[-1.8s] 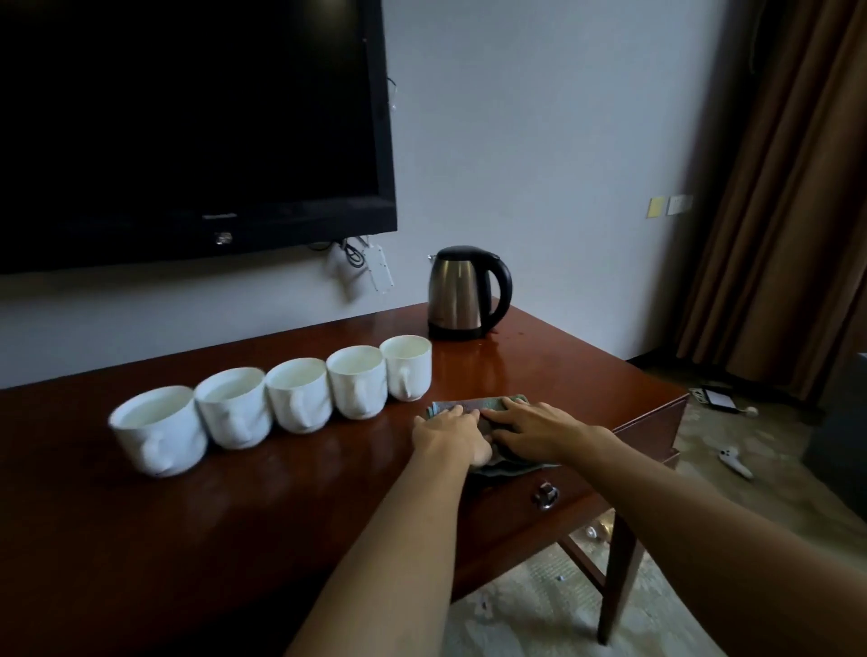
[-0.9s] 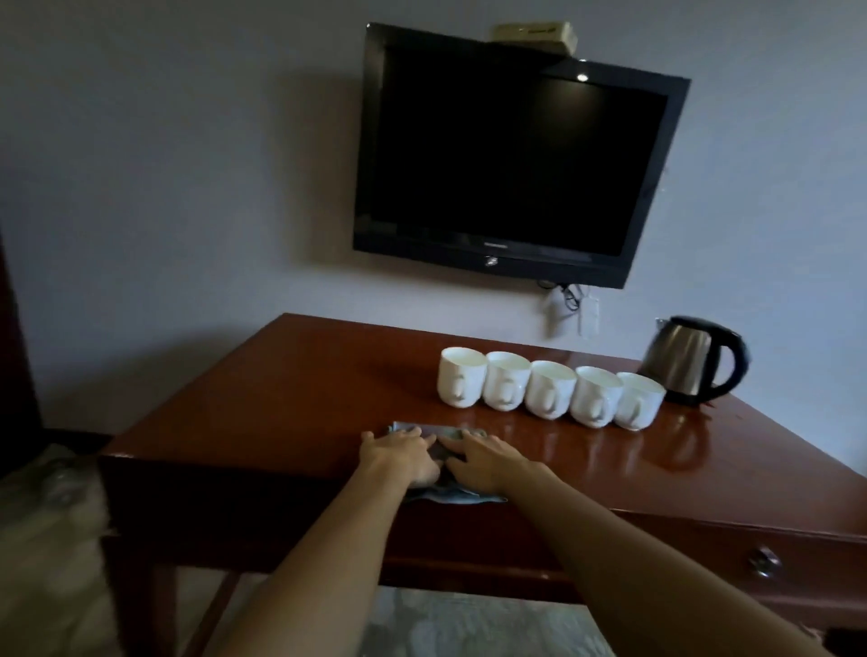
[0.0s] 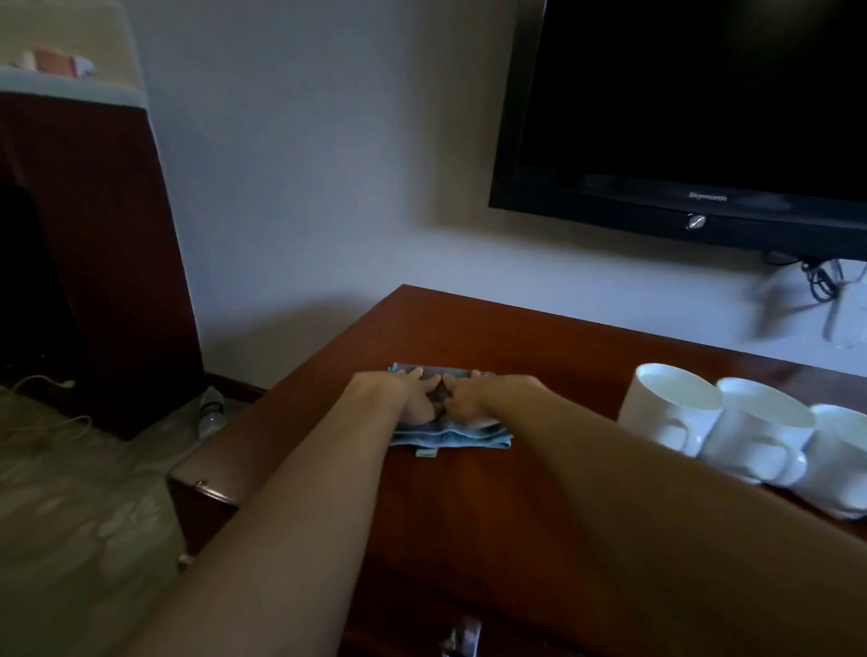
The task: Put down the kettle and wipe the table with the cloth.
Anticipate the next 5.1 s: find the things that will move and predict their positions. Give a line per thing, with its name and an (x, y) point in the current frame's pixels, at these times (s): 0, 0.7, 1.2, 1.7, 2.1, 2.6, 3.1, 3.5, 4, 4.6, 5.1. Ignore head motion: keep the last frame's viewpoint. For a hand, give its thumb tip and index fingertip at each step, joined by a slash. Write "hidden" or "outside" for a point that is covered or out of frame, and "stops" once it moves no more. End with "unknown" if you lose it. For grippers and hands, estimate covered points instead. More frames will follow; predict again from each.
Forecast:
folded gray-blue cloth: (444, 409) (436, 325) (427, 322) (436, 362) (554, 354) (793, 407) outside outside outside outside outside
left hand: (437, 409)/(438, 371) (433, 323)/(427, 301) (427, 322)/(426, 296) (441, 366)/(438, 331) (568, 361)/(551, 331) (808, 423)/(773, 391) outside outside outside outside outside
right hand: (434, 416)/(432, 378) (435, 316)/(433, 299) (431, 332)/(427, 305) (457, 370)/(444, 334) (577, 369)/(560, 330) (820, 428)/(778, 378) outside outside outside outside outside

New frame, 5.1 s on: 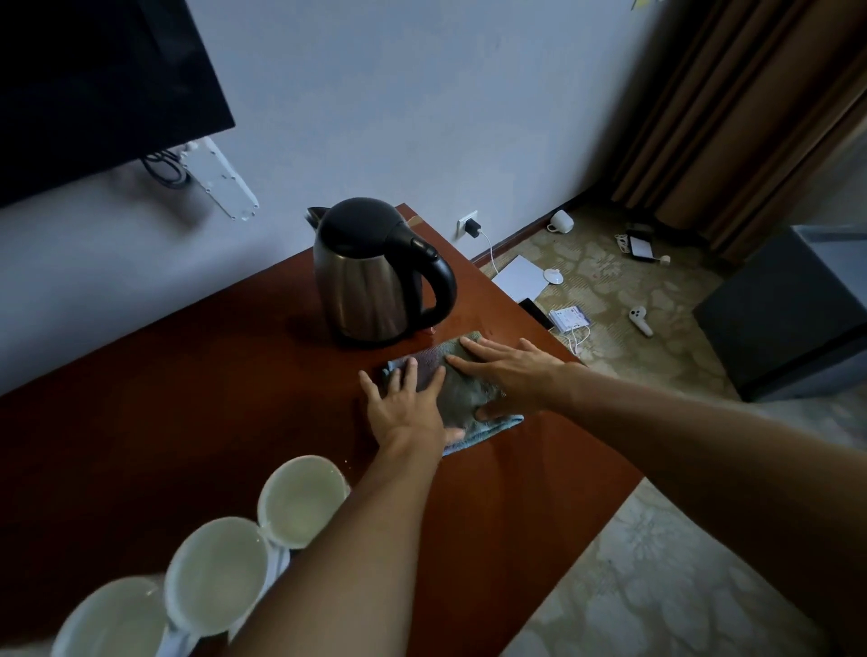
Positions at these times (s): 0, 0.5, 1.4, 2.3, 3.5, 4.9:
folded gray-blue cloth: (451, 392) (372, 412) (463, 388) (416, 618) outside outside
left hand: (460, 430)/(436, 360) (371, 451)/(370, 368) (463, 422)/(456, 343) outside/(404, 565) outside outside
right hand: (471, 418)/(443, 353) (385, 440)/(379, 367) (477, 408)/(465, 337) (451, 645)/(401, 543) outside outside

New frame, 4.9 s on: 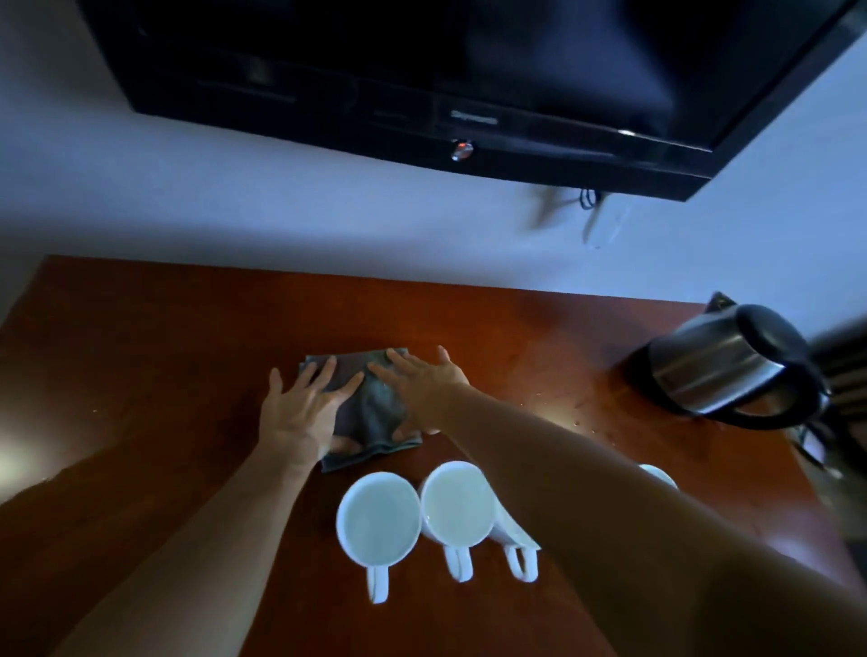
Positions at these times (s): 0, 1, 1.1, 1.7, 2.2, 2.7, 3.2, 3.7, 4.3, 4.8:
folded gray-blue cloth: (360, 406) (527, 391) (539, 395) (646, 437) (735, 502) (745, 476) (704, 504) (707, 490) (730, 510) (729, 594)
left hand: (368, 439)/(360, 365) (523, 424)/(533, 358) (534, 426)/(548, 364) (643, 450)/(660, 414) (716, 516)/(745, 467) (762, 508)/(758, 445) (703, 537)/(716, 468) (705, 522)/(712, 449) (728, 548)/(730, 476) (727, 638)/(722, 551)
right hand: (387, 435)/(371, 356) (551, 428)/(543, 354) (565, 428)/(557, 357) (660, 474)/(671, 411) (763, 545)/(757, 465) (780, 510)/(760, 434) (727, 548)/(719, 468) (731, 509)/(722, 449) (753, 533)/(739, 471) (772, 638)/(725, 542)

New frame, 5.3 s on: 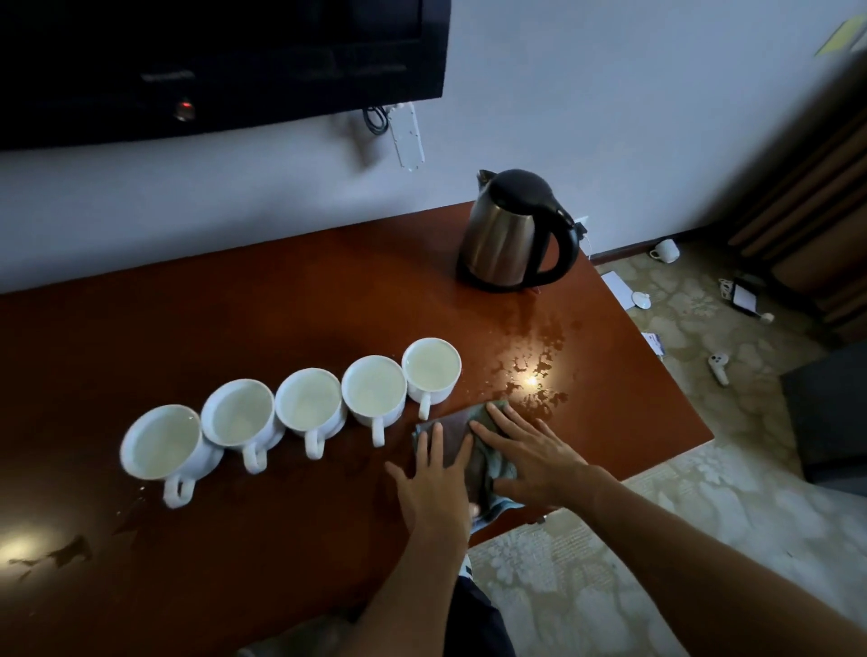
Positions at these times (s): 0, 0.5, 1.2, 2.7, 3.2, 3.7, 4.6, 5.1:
folded gray-blue cloth: (469, 463) (391, 498) (265, 553) outside (75, 382) (260, 323) (268, 260) (286, 319)
left hand: (480, 502)/(471, 427) (392, 524)/(391, 451) (250, 596)/(253, 505) outside (79, 409)/(76, 350) (250, 352)/(255, 297) (235, 234)/(229, 232) (279, 327)/(276, 294)
right hand: (484, 483)/(470, 419) (413, 513)/(396, 444) (271, 581)/(258, 503) outside (96, 397)/(77, 341) (273, 339)/(256, 291) (302, 220)/(295, 217) (307, 328)/(298, 295)

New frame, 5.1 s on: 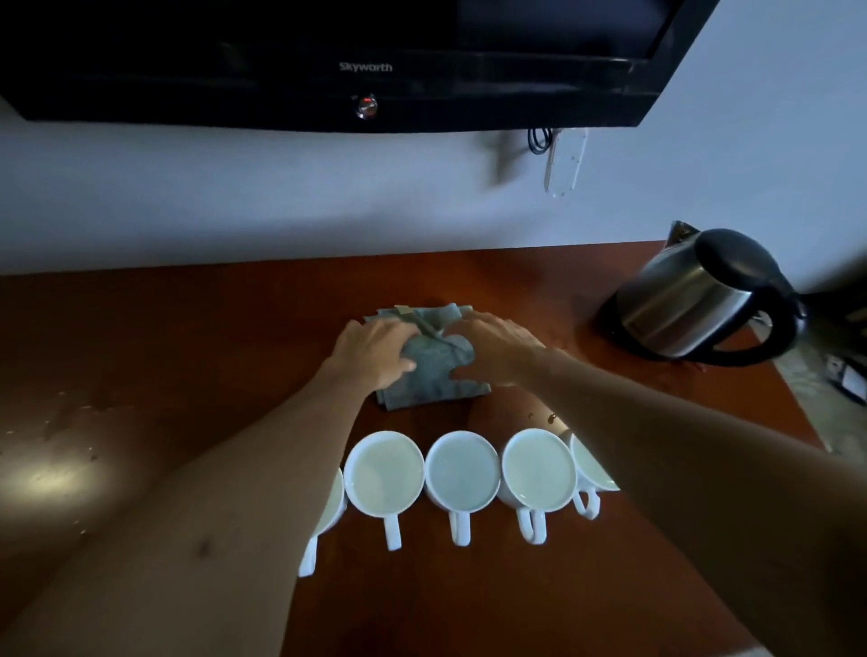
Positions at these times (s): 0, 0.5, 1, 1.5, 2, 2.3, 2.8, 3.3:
folded gray-blue cloth: (427, 356) (466, 333) (586, 380) (684, 437) (718, 424) (732, 423) (747, 450) (750, 457)
left hand: (421, 365)/(417, 324) (470, 360)/(464, 295) (567, 401)/(588, 341) (656, 449)/(691, 398) (689, 435)/(720, 381) (707, 437)/(729, 380) (742, 478)/(747, 408) (758, 491)/(747, 416)
right hand: (451, 373)/(441, 329) (481, 359)/(473, 292) (590, 408)/(601, 344) (688, 468)/(708, 403) (724, 450)/(739, 387) (739, 448)/(748, 384) (760, 487)/(755, 410) (767, 495)/(752, 413)

